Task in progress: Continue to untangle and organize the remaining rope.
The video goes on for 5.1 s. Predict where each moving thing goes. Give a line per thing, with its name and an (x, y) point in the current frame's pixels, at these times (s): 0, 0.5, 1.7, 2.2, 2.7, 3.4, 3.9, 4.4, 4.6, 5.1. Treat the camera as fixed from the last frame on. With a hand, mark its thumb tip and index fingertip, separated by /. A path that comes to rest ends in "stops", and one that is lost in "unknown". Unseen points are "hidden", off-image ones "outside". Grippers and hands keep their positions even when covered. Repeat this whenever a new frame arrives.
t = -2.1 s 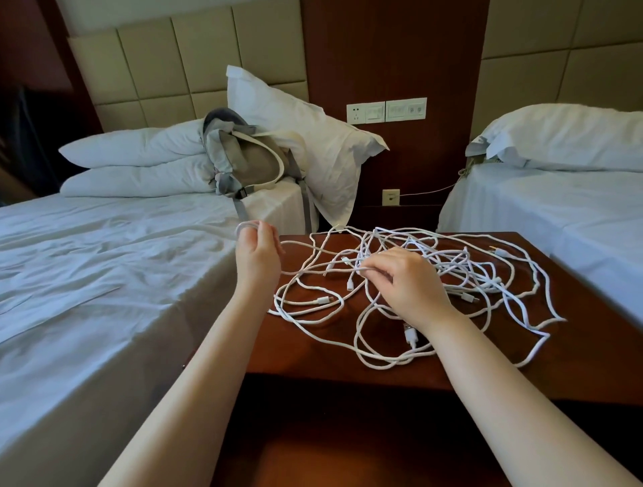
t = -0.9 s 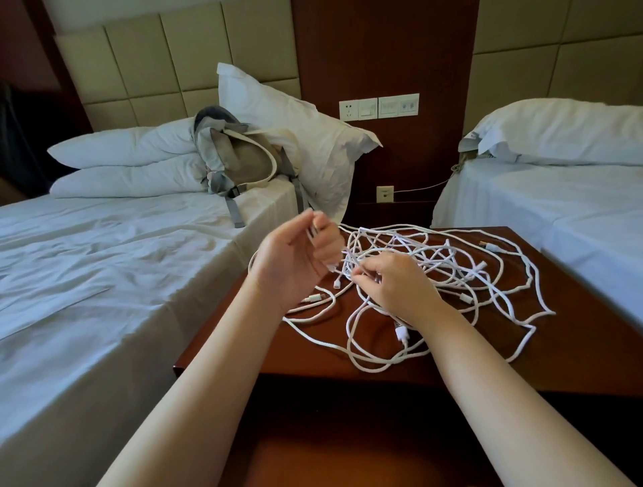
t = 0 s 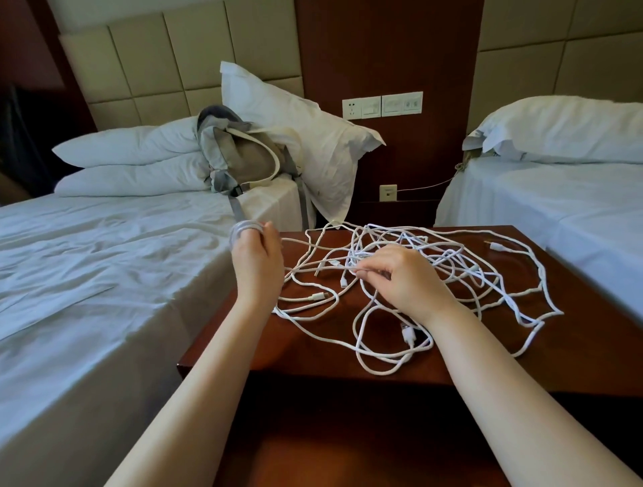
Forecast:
white charging cable: (246, 229) (325, 279) (262, 224) (261, 232) (335, 270) (349, 261) (328, 233) (320, 228) (316, 238) (368, 242)
left hand: (263, 223)/(275, 247) (339, 246)/(328, 291) (239, 199)/(255, 210) (277, 229)/(291, 250) (343, 275)/(343, 290) (347, 250)/(327, 274) (314, 220)/(298, 251) (302, 216)/(288, 248) (311, 232)/(304, 257) (365, 232)/(365, 259)
right hand: (357, 272)/(351, 266) (375, 240)/(370, 225) (385, 263)/(368, 260) (363, 283)/(359, 282) (372, 252)/(370, 257) (372, 264)/(370, 271) (379, 261)/(372, 259) (384, 255)/(382, 254) (407, 248)/(392, 248) (395, 262)/(395, 267)

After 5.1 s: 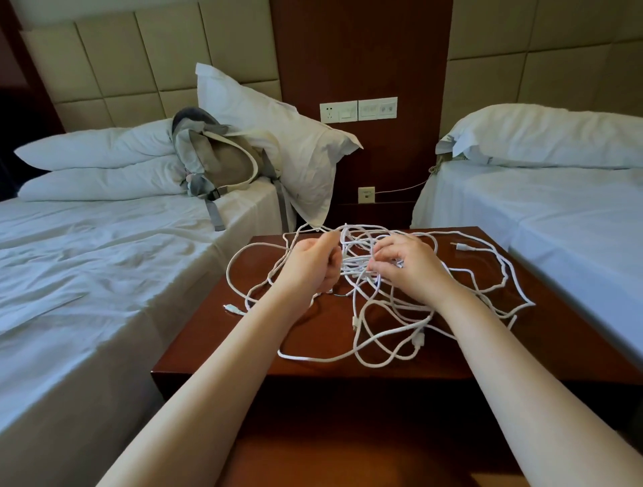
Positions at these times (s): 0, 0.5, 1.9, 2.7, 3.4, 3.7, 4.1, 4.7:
white charging cable: (340, 246) (373, 237) (303, 235) (273, 215) (300, 219) (307, 220) (336, 238) (343, 228)
tangled pile of white cables: (366, 271) (408, 250) (358, 271) (343, 258) (352, 264) (360, 265) (370, 258) (377, 254)
left hand: (336, 237)/(336, 262) (393, 244)/(378, 264) (332, 241)/(330, 250) (308, 204)/(305, 220) (333, 214)/(328, 229) (342, 216)/(336, 232) (355, 253)/(347, 256) (342, 241)/(334, 248)
right hand: (366, 264)/(366, 269) (402, 221)/(395, 231) (339, 271)/(338, 265) (350, 256)/(337, 255) (348, 264)/(345, 268) (340, 285)/(343, 286) (375, 234)/(371, 243) (388, 210)/(384, 223)

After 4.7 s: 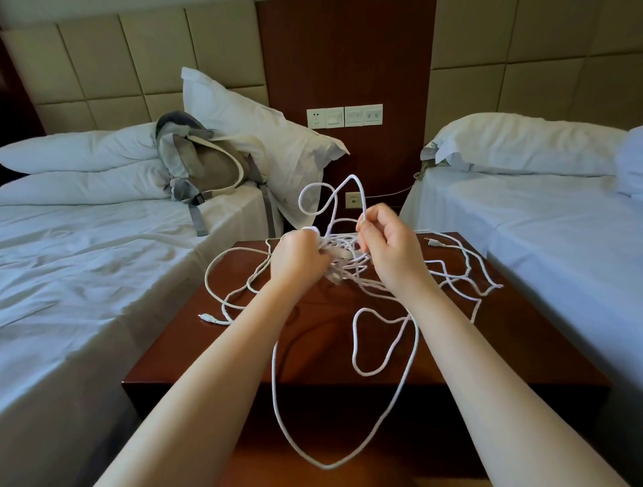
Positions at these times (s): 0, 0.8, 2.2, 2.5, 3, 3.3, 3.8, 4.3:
white charging cable: (320, 235) (331, 263) (285, 245) (246, 235) (215, 272) (215, 259) (268, 190) (307, 209)
tangled pile of white cables: (352, 261) (353, 266) (329, 276) (314, 280) stops
left hand: (320, 247)/(312, 254) (348, 271)/(327, 286) (314, 243)/(315, 267) (279, 235)/(276, 259) (256, 267)/(255, 297) (257, 260)/(259, 293) (293, 187)/(298, 212) (328, 207)/(325, 229)
right hand: (363, 218)/(358, 230) (376, 187)/(367, 195) (372, 201)/(365, 204) (314, 296)/(312, 298) outside (289, 409)/(292, 414) (391, 198)/(386, 200) (414, 241)/(408, 249)

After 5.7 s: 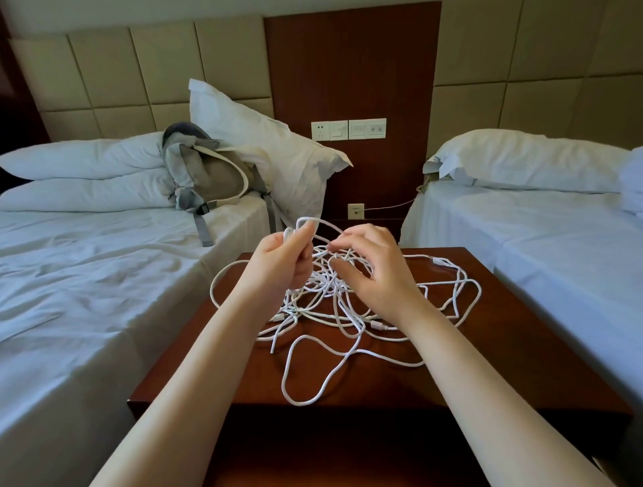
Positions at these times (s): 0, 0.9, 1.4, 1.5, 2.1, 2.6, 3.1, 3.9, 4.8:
white charging cable: (296, 229) (282, 219) (246, 225) (267, 231) (332, 267) (318, 265) (324, 279) (318, 280) (336, 280)
left hand: (310, 225)/(304, 256) (283, 195)/(293, 205) (267, 224)/(277, 252) (286, 232)/(289, 259) (348, 245)/(326, 285) (334, 246)/(308, 277) (317, 229)/(314, 279) (283, 236)/(303, 275) (315, 241)/(314, 282)
right hand: (329, 256)/(326, 250) (335, 288)/(324, 292) (327, 260)/(316, 270) (336, 250)/(326, 264) (349, 238)/(337, 245) (337, 252)/(314, 270) (332, 253)/(327, 276) (312, 277)/(318, 293) (327, 269)/(326, 280)

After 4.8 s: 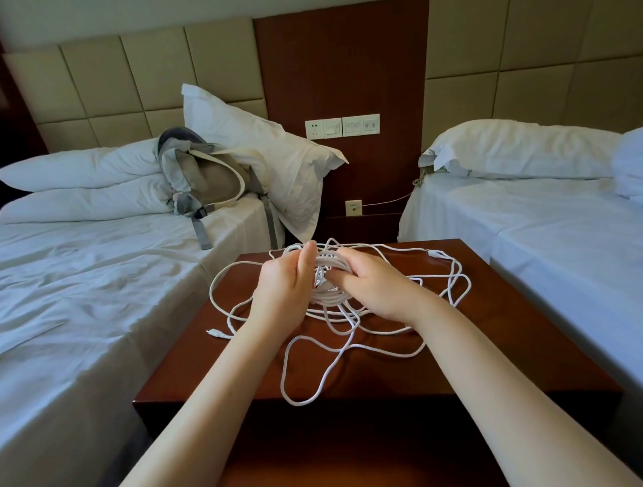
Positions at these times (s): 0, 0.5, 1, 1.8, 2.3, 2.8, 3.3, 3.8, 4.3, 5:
white charging cable: (329, 276) (341, 294) (274, 255) (367, 288) (377, 306) (305, 251) (350, 265) (362, 306) (326, 272) (333, 249)
left hand: (306, 239)/(308, 279) (328, 257)/(321, 289) (239, 230)/(257, 258) (350, 251)/(358, 284) (374, 278)/(373, 305) (277, 232)/(284, 268) (335, 238)/(346, 275) (362, 282)/(354, 314) (315, 251)/(327, 278) (312, 228)/(328, 257)
right hand: (319, 266)/(319, 276) (365, 227)/(360, 248) (298, 295)/(311, 320) (356, 252)/(356, 267) (376, 221)/(379, 244) (319, 288)/(324, 302) (353, 269)/(355, 283) (357, 242)/(361, 261) (329, 255)/(329, 274) (353, 265)/(351, 282)

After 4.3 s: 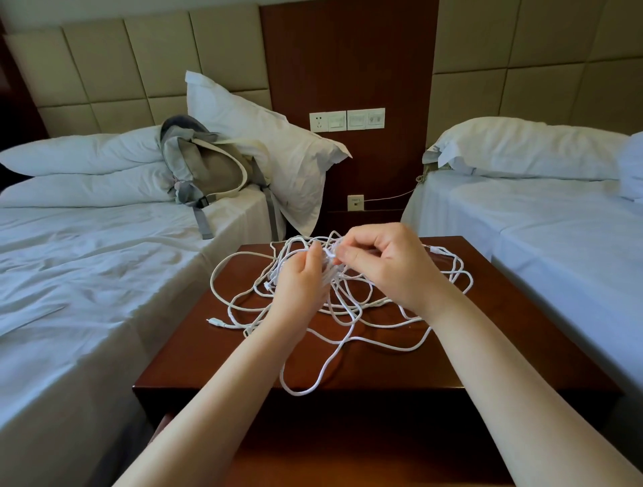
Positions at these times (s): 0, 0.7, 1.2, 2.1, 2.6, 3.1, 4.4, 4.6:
white charging cable: (329, 263) (336, 241) (354, 290) (334, 275) (348, 280) (340, 278) (335, 258) (342, 263)
left hand: (318, 242)/(329, 270) (316, 219)/(332, 247) (352, 264)/(342, 291) (316, 248)/(316, 279) (340, 257)/(336, 283) (326, 252)/(329, 276) (342, 271)/(338, 229) (347, 277)/(344, 234)
right hand: (332, 246)/(332, 265) (355, 257)/(353, 274) (359, 258)/(361, 266) (345, 266)/(346, 269) (356, 256)/(354, 260) (350, 260)/(352, 264) (349, 262)/(348, 252) (354, 264)/(353, 255)

